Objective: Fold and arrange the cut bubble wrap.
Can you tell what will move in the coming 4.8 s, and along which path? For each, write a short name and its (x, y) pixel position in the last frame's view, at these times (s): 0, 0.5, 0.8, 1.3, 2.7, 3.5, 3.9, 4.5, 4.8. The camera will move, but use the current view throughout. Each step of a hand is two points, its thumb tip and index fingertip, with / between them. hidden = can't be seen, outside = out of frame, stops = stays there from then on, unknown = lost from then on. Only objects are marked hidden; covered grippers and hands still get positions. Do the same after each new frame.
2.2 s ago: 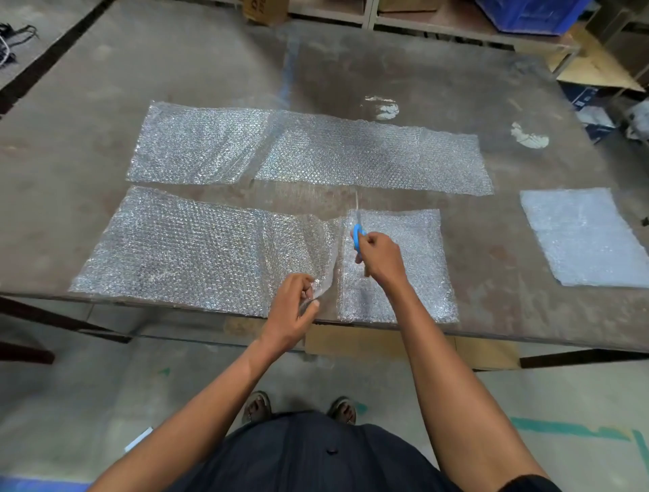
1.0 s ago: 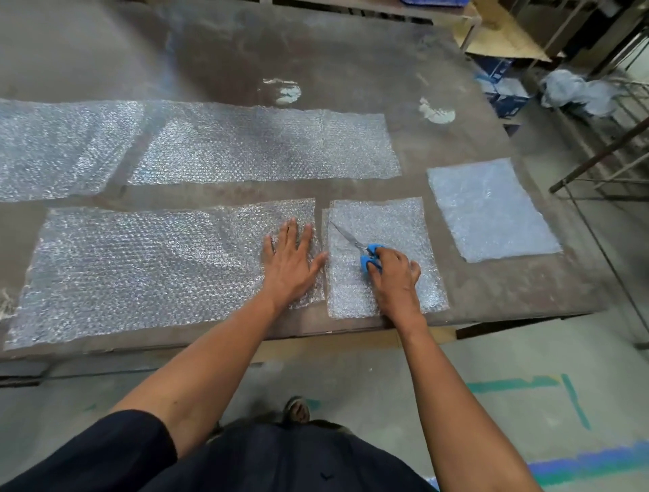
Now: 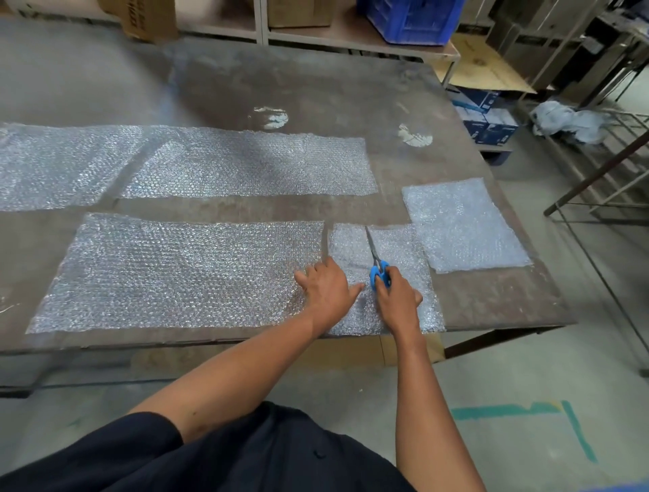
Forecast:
blue-handled scissors: (376, 264) (380, 269) (388, 262) (251, 234) (185, 341) (183, 358) (175, 359) (180, 333) (180, 327)
stack of cut bubble wrap pieces: (383, 278) (390, 281) (384, 281) (288, 256) (271, 267) stops
left hand: (362, 284)/(325, 269) (361, 291)/(339, 263) (366, 278)/(356, 275) (247, 262)/(256, 260) (180, 324)/(181, 314) (174, 320)/(175, 318) (169, 316)/(168, 315) (170, 318)/(167, 317) (165, 313)/(162, 314)
right hand: (380, 273)/(379, 273) (385, 281)/(385, 278) (386, 275)/(386, 273) (247, 252)/(256, 243) (173, 339)/(173, 371) (174, 358)/(169, 385) (171, 356)/(164, 384) (176, 333)/(168, 359) (176, 324)/(170, 353)

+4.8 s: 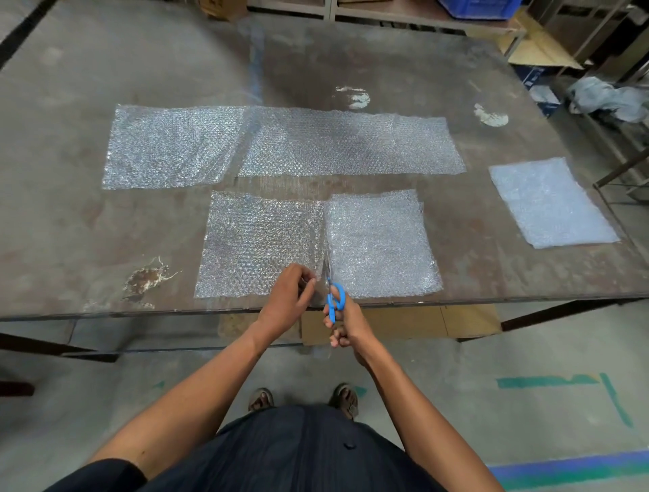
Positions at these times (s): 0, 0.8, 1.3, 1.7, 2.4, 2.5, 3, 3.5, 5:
blue-handled scissors: (333, 292) (329, 273) (326, 258) (329, 245) (325, 236) (325, 236) (325, 227) (333, 225) (347, 213)
shorter bubble wrap strip: (282, 246) (277, 247) (273, 247) (269, 248) (263, 248) (262, 248) (259, 248) (250, 246) (245, 250)
left hand: (313, 281)/(310, 281) (310, 279)/(307, 280) (309, 278)/(305, 281) (308, 277)/(305, 280) (308, 279)/(305, 282) (308, 278)/(305, 281) (309, 277)/(307, 280) (275, 264)/(284, 270) (294, 258)/(296, 272)
right hand: (331, 290)/(324, 315) (326, 267)/(322, 291) (321, 254)/(320, 275) (327, 236)/(324, 263) (319, 232)/(320, 253) (319, 232)/(320, 253) (320, 227)/(320, 246) (328, 220)/(329, 247) (345, 217)/(354, 232)

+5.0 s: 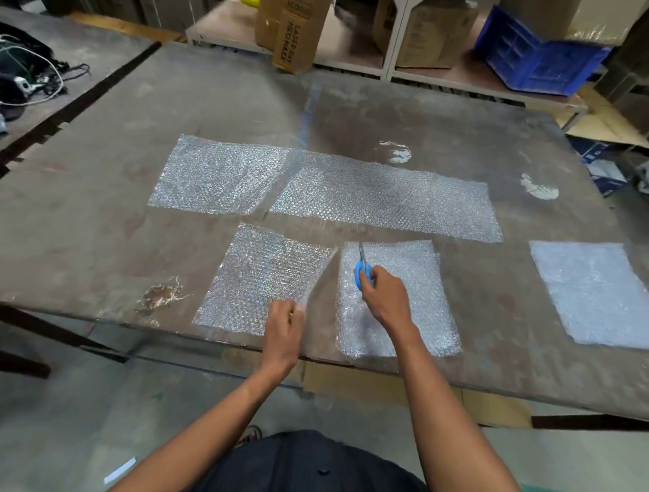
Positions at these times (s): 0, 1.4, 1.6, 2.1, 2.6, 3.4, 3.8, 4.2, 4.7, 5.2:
blue-handled scissors: (363, 267) (267, 269) (253, 278) (272, 274) (420, 252) (606, 280) (620, 281) (620, 281) (622, 284) (616, 282)
stack of cut bubble wrap pieces: (396, 297) (273, 277) (265, 280) (271, 285) (400, 270) (635, 289) (645, 291) outside stops
left hand: (299, 304)/(299, 318) (248, 278)/(251, 263) (237, 280)/(224, 258) (267, 270)/(249, 271) (389, 264)/(404, 274) (591, 288)/(558, 274) (578, 263)/(559, 243) (573, 260)/(566, 247) (570, 257)/(564, 245) (565, 251)/(561, 241)
right hand: (361, 270)/(368, 287) (263, 278)/(269, 278) (253, 286)/(258, 288) (275, 282)/(278, 286) (414, 262)/(420, 260) (611, 290)/(608, 289) (620, 291)/(617, 292) stops

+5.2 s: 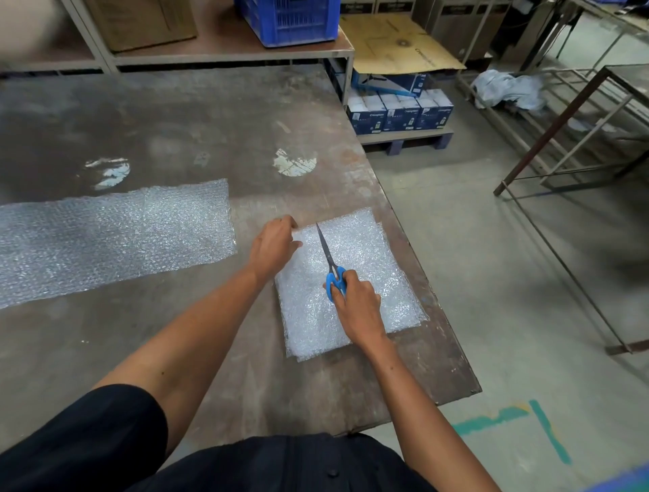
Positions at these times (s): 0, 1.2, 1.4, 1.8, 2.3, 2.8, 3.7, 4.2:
blue-handled scissors: (334, 270) (352, 262) (367, 254) (369, 242) (383, 261) (444, 276) (247, 233) (166, 249)
single bubble wrap sheet: hidden (342, 254) (336, 262) (342, 275) (349, 290) (369, 308) (207, 268) (124, 309)
left hand: (299, 242)/(293, 231) (318, 226)/(318, 233) (321, 216)/(330, 237) (347, 234)/(368, 258) (337, 250)/(348, 246) (356, 282)/(360, 254) (207, 311)/(209, 269) (86, 285)/(114, 281)
right hand: (332, 280)/(339, 282) (341, 269)/(348, 279) (353, 261)/(364, 266) (353, 247)/(358, 267) (369, 279)/(373, 284) (413, 290)/(414, 286) (204, 247)/(207, 249) (139, 254)/(154, 255)

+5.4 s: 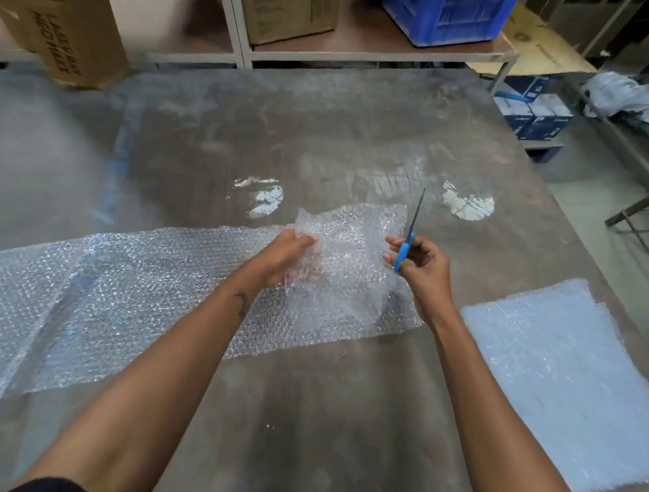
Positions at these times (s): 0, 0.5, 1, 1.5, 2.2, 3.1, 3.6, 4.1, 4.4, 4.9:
blue-handled scissors: (409, 239) (430, 240) (395, 260) (408, 251) (371, 258) (439, 275) (426, 260) (328, 285) (334, 303) (347, 409)
long bubble wrap strip: (177, 294) (177, 294) (177, 294) (177, 294) (177, 294) (177, 294) (177, 294) (170, 296) (159, 310) (175, 373)
single bubble wrap sheet: (350, 264) (349, 269) (365, 292) (360, 281) (351, 278) (352, 281) (351, 277) (356, 279) (364, 284) (390, 362)
left hand: (318, 239)/(314, 243) (322, 279)/(313, 270) (338, 316)/(321, 264) (324, 292)/(320, 269) (312, 299)/(306, 270) (361, 364)/(362, 310) (377, 347)/(393, 320) (286, 304)/(277, 273) (290, 334)/(272, 292) (322, 485)/(302, 413)
right hand: (387, 259)/(397, 246) (396, 253)/(406, 249) (394, 275)/(395, 262) (400, 261)/(402, 242) (386, 251)/(380, 244) (413, 281)/(424, 273) (423, 275)/(426, 266) (329, 303)/(334, 292) (339, 317)/(341, 302) (363, 430)/(364, 408)

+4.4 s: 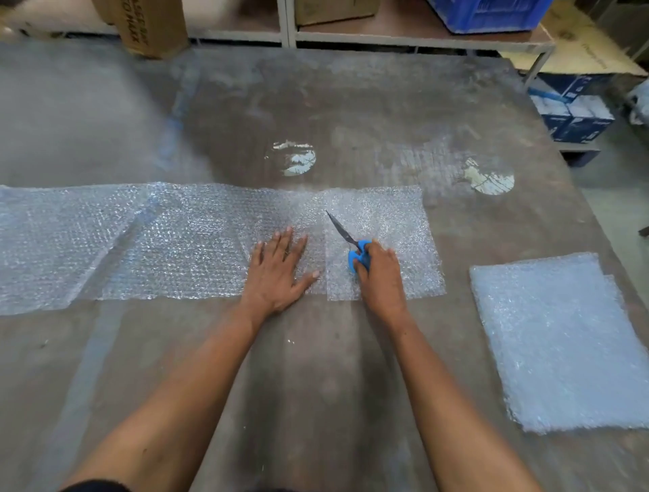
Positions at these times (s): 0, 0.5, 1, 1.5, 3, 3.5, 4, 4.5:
blue-handled scissors: (355, 246) (359, 335) (241, 365) (216, 399) outside outside outside outside
long bubble wrap strip: (203, 243) (208, 303) (178, 320) (175, 335) (139, 385) (81, 393) (51, 404) (68, 404)
single bubble wrap sheet: (382, 243) (400, 317) (411, 331) stops
left hand: (314, 269)/(301, 234) (332, 385)/(320, 327) (205, 385)/(197, 353) (125, 387)/(133, 376) outside outside outside outside
right hand: (358, 259)/(361, 247) (371, 353)/(374, 336) (242, 389)/(253, 375) (228, 415)/(228, 397) outside/(17, 407) outside outside outside/(5, 428)

